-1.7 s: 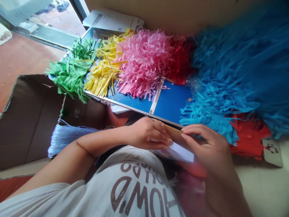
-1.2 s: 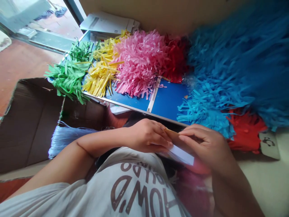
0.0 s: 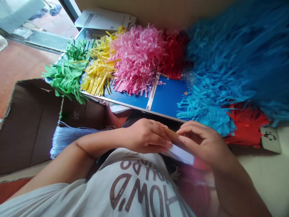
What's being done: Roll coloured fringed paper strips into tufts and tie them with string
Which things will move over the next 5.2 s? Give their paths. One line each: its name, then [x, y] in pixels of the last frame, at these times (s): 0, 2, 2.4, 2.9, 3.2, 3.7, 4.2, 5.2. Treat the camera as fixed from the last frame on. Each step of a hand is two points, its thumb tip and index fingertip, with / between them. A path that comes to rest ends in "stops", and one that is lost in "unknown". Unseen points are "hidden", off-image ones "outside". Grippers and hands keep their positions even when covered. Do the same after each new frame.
small white box with colourful print: [180, 154] [177, 149] [157, 138] [153, 134] [155, 139] [158, 156] [179, 131] [186, 132]
flat brown cardboard piece: [173, 136] [202, 153] hidden hidden hidden hidden hidden hidden
left hand: [167, 153]/[172, 152] [174, 144]/[180, 143] [154, 137]/[161, 131] [149, 133]/[153, 130] [151, 139]/[157, 134] [148, 152]/[158, 153] [160, 146]/[169, 143] [166, 147]/[179, 142]
right hand: [180, 136]/[178, 136] [201, 152]/[251, 152] [165, 135]/[199, 118] [162, 133]/[195, 116] [165, 136]/[200, 121] [171, 151]/[257, 126] [200, 166]/[190, 143] [187, 135]/[181, 137]

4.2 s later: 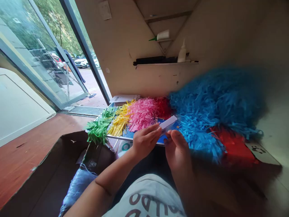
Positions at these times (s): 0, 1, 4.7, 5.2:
small white box with colourful print: [164, 125] [171, 130] hidden hidden
left hand: [161, 133]/[163, 130] [165, 139]/[169, 134] unknown
right hand: [172, 133]/[172, 133] [171, 131]/[172, 136] [150, 161]/[154, 163] [127, 162]/[130, 155]

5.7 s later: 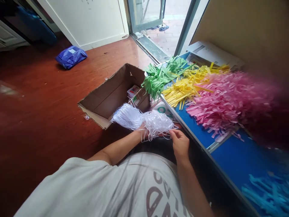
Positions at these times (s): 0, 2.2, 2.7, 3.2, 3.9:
single white string: [169, 131] [210, 180] [225, 210] [180, 172] [180, 172]

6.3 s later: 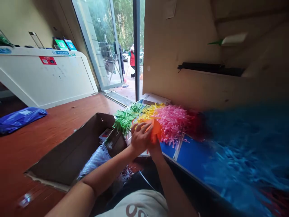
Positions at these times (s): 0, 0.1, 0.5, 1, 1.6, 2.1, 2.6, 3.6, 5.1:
red fringed paper strip: [155, 130] [157, 131] [191, 151] [192, 163] [191, 159] [189, 158] [190, 159] [194, 158] [193, 156]
left hand: [152, 134]/[155, 127] [155, 136]/[157, 128] [180, 153]/[183, 148] [189, 172]/[190, 167] [182, 161]/[184, 161] [183, 153]/[183, 152] [183, 151]/[180, 152] [187, 159]/[185, 159] [185, 151]/[184, 152]

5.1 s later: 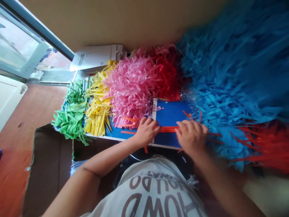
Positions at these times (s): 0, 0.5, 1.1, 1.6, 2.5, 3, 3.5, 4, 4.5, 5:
left hand: [159, 128]/[158, 127] [162, 134]/[159, 130] [156, 131]/[156, 131] [155, 128]/[152, 130] [169, 150]/[171, 134] [167, 136]/[169, 130] [162, 131]/[164, 130] [158, 130]/[156, 129] [160, 131]/[163, 129] [164, 129]/[163, 130]
right hand: [173, 129]/[174, 124] [172, 130]/[170, 131] [174, 131]/[173, 133] [178, 129]/[180, 133] [175, 131]/[174, 128] [174, 131]/[174, 133] [173, 130]/[172, 132] [177, 129]/[179, 132] [177, 128]/[176, 129] [168, 130]/[167, 131]

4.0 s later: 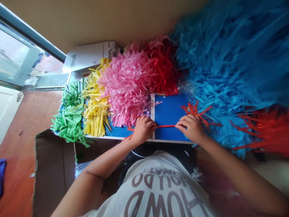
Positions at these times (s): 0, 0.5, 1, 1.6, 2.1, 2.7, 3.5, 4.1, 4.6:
red fringed paper strip: [166, 126] [169, 126] [165, 126] [167, 165] [157, 156] [143, 146] [153, 145] [158, 141] [157, 138]
left hand: [158, 126]/[156, 126] [160, 127]/[162, 125] [163, 125]/[163, 126] [161, 148]/[164, 144] [160, 142]/[164, 136] [147, 129]/[152, 130] [157, 135]/[159, 133] [162, 138]/[163, 137] [161, 142]/[163, 139]
right hand: [176, 124]/[178, 126] [176, 123]/[176, 124] [167, 125]/[167, 127] [165, 147]/[166, 144] [162, 133]/[165, 134] [163, 96]/[163, 96] [165, 134]/[165, 132] [167, 136]/[169, 131] [165, 140]/[165, 135]

